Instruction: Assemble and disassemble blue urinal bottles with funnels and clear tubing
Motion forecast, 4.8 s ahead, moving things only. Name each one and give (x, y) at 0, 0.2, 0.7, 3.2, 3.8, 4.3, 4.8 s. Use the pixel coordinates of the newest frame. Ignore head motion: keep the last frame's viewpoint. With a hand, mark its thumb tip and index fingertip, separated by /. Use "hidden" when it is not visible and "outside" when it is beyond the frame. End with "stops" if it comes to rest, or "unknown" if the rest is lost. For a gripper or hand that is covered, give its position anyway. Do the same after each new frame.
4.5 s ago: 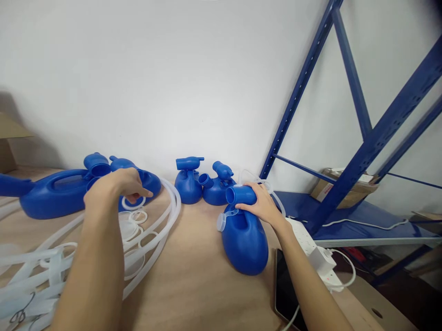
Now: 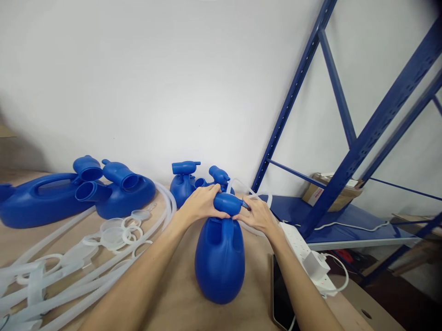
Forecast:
blue urinal bottle: (220, 261) (219, 261) (226, 259) (198, 245) stops
blue funnel attachment: (228, 204) (228, 204) (231, 203) (222, 210) (222, 208) (221, 208) (219, 206)
clear tubing with connector cap: (261, 228) (260, 228) hidden hidden (257, 208) (285, 203) (296, 231)
left hand: (229, 216)/(219, 198) (229, 216)/(219, 198) (243, 218)/(223, 190) (212, 229)/(226, 197) stops

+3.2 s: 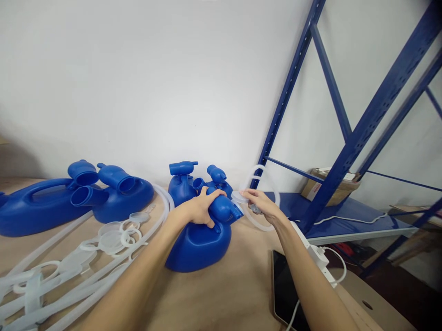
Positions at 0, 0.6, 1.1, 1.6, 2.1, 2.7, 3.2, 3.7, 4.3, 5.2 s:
blue urinal bottle: (199, 245) (199, 244) (198, 244) (197, 244) (195, 243) (195, 242) (195, 242) (195, 249) (195, 252) (191, 240)
blue funnel attachment: (221, 209) (221, 207) (220, 207) (218, 205) (215, 205) (215, 204) (215, 206) (219, 211) (222, 213) (210, 198)
clear tubing with connector cap: hidden (256, 205) (284, 199) (296, 227) (295, 226) (278, 241) (278, 244) (279, 245) (280, 246) (278, 241)
left hand: (211, 228)/(225, 196) (212, 228)/(223, 195) (211, 227)/(222, 193) (209, 227)/(221, 194) (207, 225)/(218, 194) (207, 225)/(219, 193) (207, 227)/(222, 194) (210, 235)/(226, 200) (207, 234)/(225, 201) (205, 219)/(208, 185)

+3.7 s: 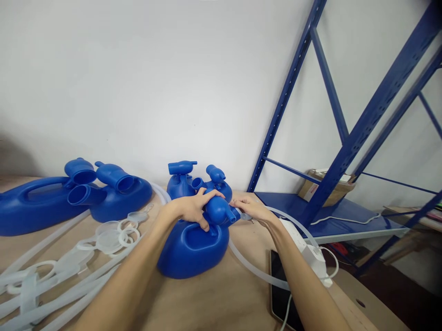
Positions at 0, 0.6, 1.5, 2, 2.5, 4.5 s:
blue urinal bottle: (193, 248) (194, 251) (190, 239) (189, 237) (189, 238) (258, 200)
blue funnel attachment: (218, 211) (220, 213) (209, 198) (209, 196) (208, 195) (253, 183)
clear tubing with connector cap: (276, 245) (278, 245) (275, 240) (273, 239) (272, 241) (235, 206)
left hand: (209, 234)/(224, 200) (206, 234)/(224, 200) (203, 219)/(207, 185) (203, 218)/(205, 183) (203, 217)/(205, 184) (225, 172)/(236, 176)
right hand: (228, 203)/(238, 210) (229, 197)/(240, 205) (230, 210)/(235, 219) (228, 215)/(236, 202) (223, 227)/(227, 220) (260, 248)/(237, 239)

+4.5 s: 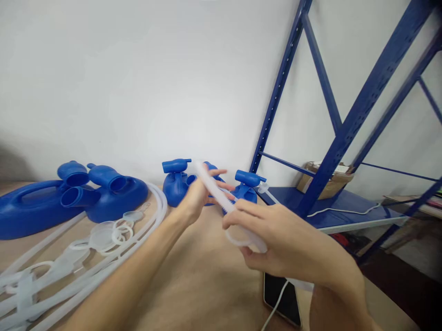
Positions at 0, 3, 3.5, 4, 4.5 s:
clear tubing with connector cap: (224, 202) (42, 131) outside outside outside
white plastic ring: hidden (108, 189) (134, 205) (126, 210) (129, 216)
left hand: (214, 169)/(227, 173) outside outside outside outside
right hand: (247, 242)/(223, 233) (103, 132)/(75, 198) (128, 225)/(120, 221) (138, 225)/(127, 225) (220, 236)/(191, 224)

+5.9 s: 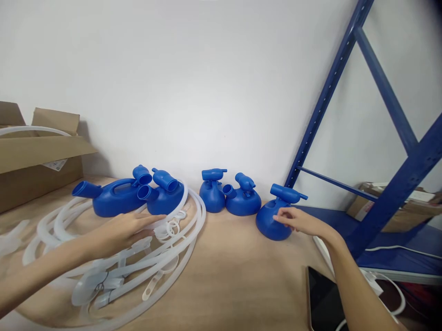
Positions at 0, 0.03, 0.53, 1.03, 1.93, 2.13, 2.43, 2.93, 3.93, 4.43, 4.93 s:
blue urinal bottle: (274, 221) (274, 221) (282, 228) (273, 233) (241, 249) (236, 249) (233, 249) (234, 249) (243, 245) (242, 250) (241, 251)
blue funnel attachment: (287, 193) (287, 193) (289, 196) (280, 202) (247, 223) (240, 222) (236, 221) (236, 220) (243, 218) (238, 220) (234, 221)
clear tubing with connector cap: (104, 262) (103, 262) (106, 261) (105, 248) stops
white plastic ring: (180, 214) (180, 214) (180, 214) (180, 214) (180, 214) (182, 214) (184, 216) (215, 235) (216, 221) (217, 219) (213, 218)
left hand: (155, 227)/(166, 215) (157, 226)/(169, 215) (151, 254)/(167, 240) (161, 219)/(165, 217) (174, 221)/(170, 216) (185, 221)/(184, 214) (184, 223)/(183, 218) (212, 246)/(206, 238) (220, 227)/(225, 219) (224, 225)/(225, 204) (225, 221)/(225, 197)
right hand: (271, 217)/(278, 224) (272, 213)/(279, 220) (277, 206)/(280, 210) unknown

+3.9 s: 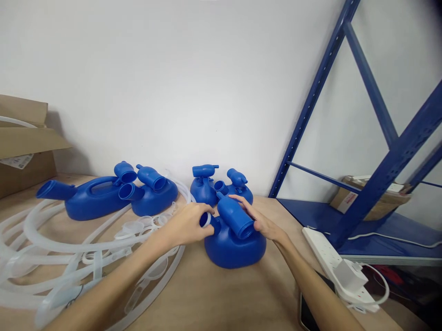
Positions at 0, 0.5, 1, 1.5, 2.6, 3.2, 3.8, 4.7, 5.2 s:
blue urinal bottle: (235, 246) (234, 251) (233, 251) (233, 256) (230, 252) (230, 252) (232, 251) (232, 248) (235, 238)
blue funnel attachment: (235, 217) (230, 219) (228, 221) (225, 219) (226, 212) (239, 218) (225, 208) (229, 212) (228, 205)
white plastic ring: (160, 221) (160, 221) (160, 221) (163, 216) (202, 203) (220, 212) (216, 216) (232, 223) (227, 215)
white plastic ring: (206, 220) (208, 217) (203, 217) (197, 216) hidden hidden (197, 214) (201, 204) (202, 200)
left hand: (210, 226)/(216, 217) (215, 223)/(216, 201) (216, 219)/(216, 193) (164, 224)/(162, 219) (203, 217)/(211, 185) (223, 227)/(230, 190) (218, 228)/(225, 193) (234, 242)/(236, 205) (178, 219)/(178, 209)
right hand: (259, 225)/(228, 195) (249, 230)/(226, 199) (237, 259)/(220, 199) (222, 247)/(220, 199) (227, 222)/(226, 204) (249, 212)/(235, 211) (232, 217)/(227, 190) (234, 241)/(230, 193) (228, 218)/(235, 187)

